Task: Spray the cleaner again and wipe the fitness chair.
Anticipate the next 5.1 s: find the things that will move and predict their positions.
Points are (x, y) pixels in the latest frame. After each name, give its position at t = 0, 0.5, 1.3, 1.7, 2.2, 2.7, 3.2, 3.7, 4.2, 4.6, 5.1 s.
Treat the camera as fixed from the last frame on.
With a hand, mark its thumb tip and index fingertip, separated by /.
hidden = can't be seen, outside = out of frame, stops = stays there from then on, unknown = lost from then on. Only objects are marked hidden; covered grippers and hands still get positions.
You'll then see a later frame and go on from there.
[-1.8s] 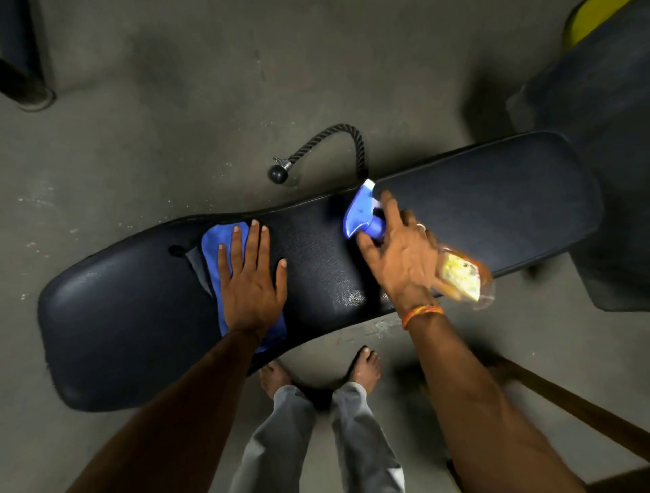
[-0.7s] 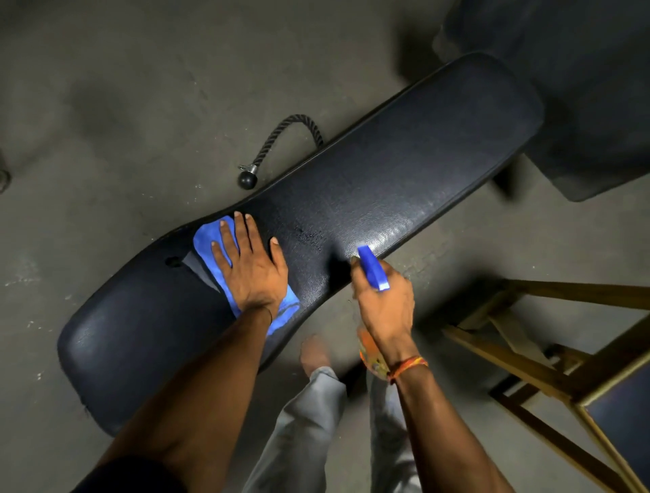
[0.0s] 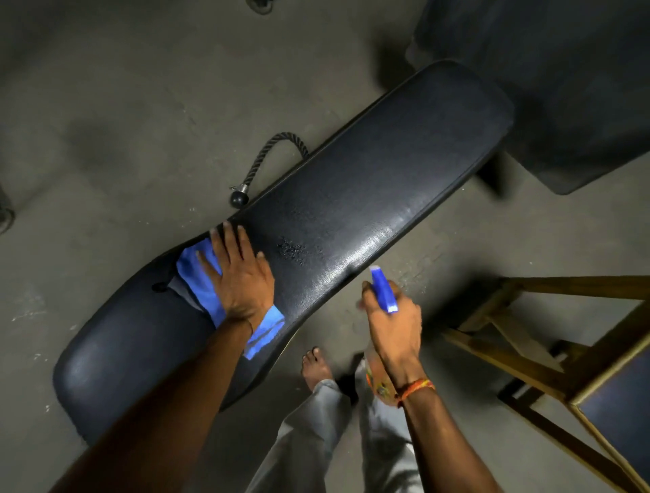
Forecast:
clear spray bottle with blue trigger: (383, 341) (407, 302) (437, 295) (438, 266) (459, 237) (446, 263) (440, 263) (412, 276) (322, 287) (248, 316) (171, 367)
blue and grey towel: (223, 295) (214, 275) (214, 275) (214, 275) (214, 275) (214, 275) (214, 275) (214, 275) (214, 275) (214, 275) (219, 296)
left hand: (258, 253)/(236, 233) (351, 250)/(300, 188) (375, 223)/(326, 159) (384, 216)/(330, 155) (385, 215)/(331, 154) (385, 216)/(331, 154) (384, 215)/(331, 154) (369, 218)/(337, 173) (309, 297)/(310, 288) (224, 347)/(236, 327) (143, 377)/(145, 377)
right hand: (368, 283)/(370, 296) (401, 249)/(401, 263) (451, 229)/(444, 248) (449, 197)/(439, 218) (482, 170)/(472, 189) (470, 193)/(457, 215) (459, 194)/(454, 213) (404, 232)/(423, 226) (292, 204)/(328, 214) (184, 281)/(217, 253) (207, 314)/(196, 283)

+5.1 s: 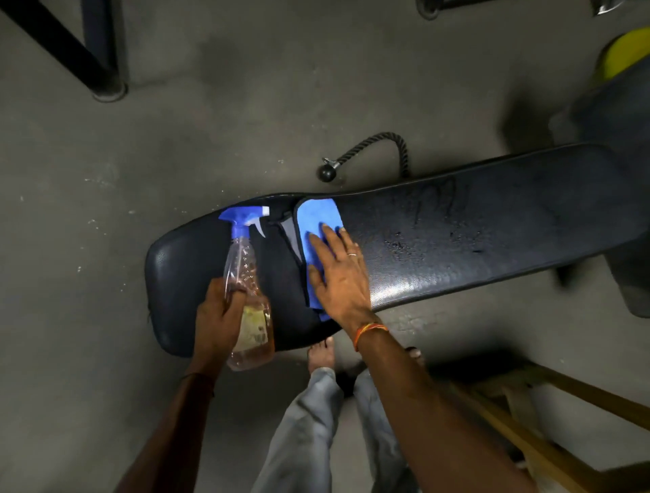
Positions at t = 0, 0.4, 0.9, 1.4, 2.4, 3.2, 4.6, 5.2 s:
clear spray bottle with blue trigger: (246, 293) (253, 281) (247, 273) stops
blue and grey towel: (321, 254) (329, 255) (365, 226) (381, 244) (413, 246) (408, 221) (454, 194) (478, 200)
left hand: (239, 291)/(239, 292) (265, 277)/(246, 247) (316, 243)/(302, 215) (319, 243)/(305, 215) (326, 244)/(307, 216) (361, 272)/(339, 242) (392, 207)/(372, 183) (392, 208)/(372, 184)
right hand: (313, 265)/(313, 234) (325, 279)/(327, 249) (351, 221)/(362, 193) (369, 246)/(376, 217) (401, 247)/(410, 219) (403, 228)/(403, 197) (451, 188)/(458, 165) (470, 195)/(483, 170)

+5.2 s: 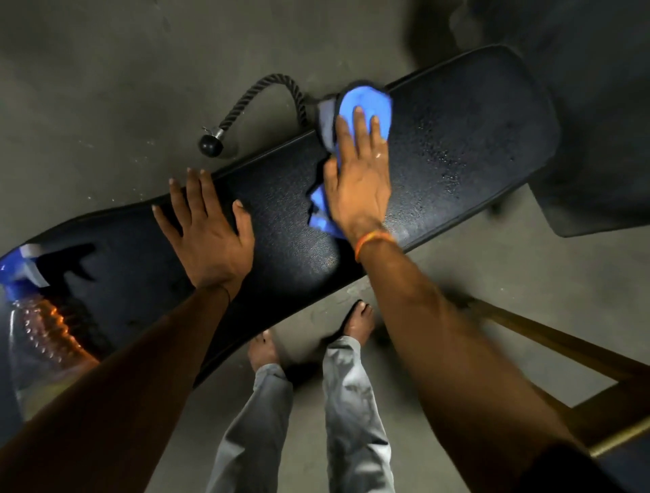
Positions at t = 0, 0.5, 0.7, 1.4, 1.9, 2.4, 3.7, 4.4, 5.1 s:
blue and grey towel: (353, 161) (381, 164) (351, 222) (447, 170) (478, 170) (418, 152) (488, 118) (496, 149) (522, 110)
left hand: (234, 203)/(198, 176) (232, 203)/(197, 176) (264, 186)/(240, 154) (328, 161)/(306, 127) (326, 160)/(305, 126) (326, 160)/(307, 125) (328, 162)/(307, 127) (420, 131)/(417, 86) (419, 132)/(416, 87)
right hand: (332, 161)/(345, 120) (360, 162)/(374, 124) (349, 238)/(343, 196) (437, 170)/(451, 132) (465, 168)/(484, 132) (406, 156)/(417, 113) (477, 118)/(499, 83) (484, 146)/(509, 118) (537, 79)/(546, 78)

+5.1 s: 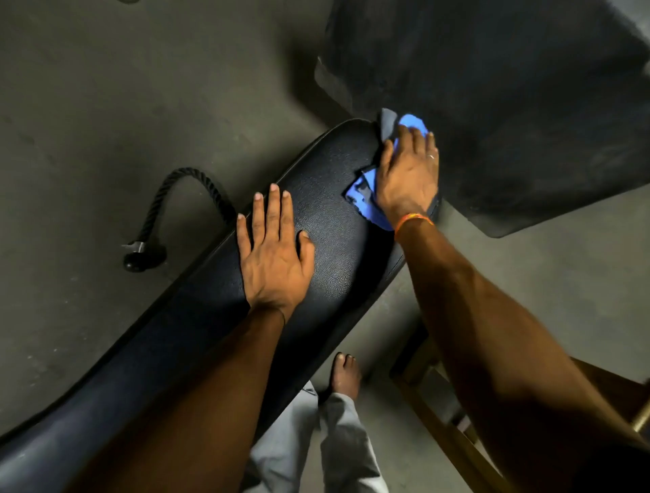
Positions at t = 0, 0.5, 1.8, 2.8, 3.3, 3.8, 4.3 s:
blue and grey towel: (394, 171) (393, 237) (246, 358) outside outside outside outside
left hand: (299, 235)/(278, 196) (298, 234)/(279, 197) (194, 431)/(149, 404) (145, 472)/(87, 463) outside outside outside
right hand: (392, 145)/(403, 133) (387, 234)/(410, 209) (238, 374)/(217, 331) (168, 418)/(126, 402) (162, 432)/(119, 409) outside outside

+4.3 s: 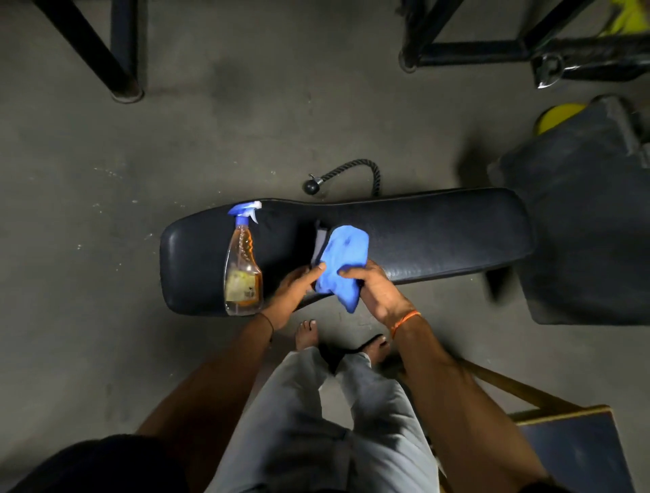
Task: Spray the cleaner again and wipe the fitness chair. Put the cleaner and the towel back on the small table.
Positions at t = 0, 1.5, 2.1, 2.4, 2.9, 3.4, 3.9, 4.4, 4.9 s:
clear spray bottle with blue trigger: (243, 262) (244, 260) (359, 262) (476, 345) outside outside outside outside outside
blue and grey towel: (342, 264) (340, 272) (426, 317) (536, 437) outside outside outside outside outside
left hand: (329, 266)/(326, 271) (252, 275)/(219, 269) (361, 284)/(355, 277) (466, 376)/(466, 359) outside outside/(632, 492) outside outside outside
right hand: (340, 276)/(337, 261) (345, 267)/(347, 264) (429, 330)/(426, 318) (540, 454)/(533, 433) outside outside outside outside outside

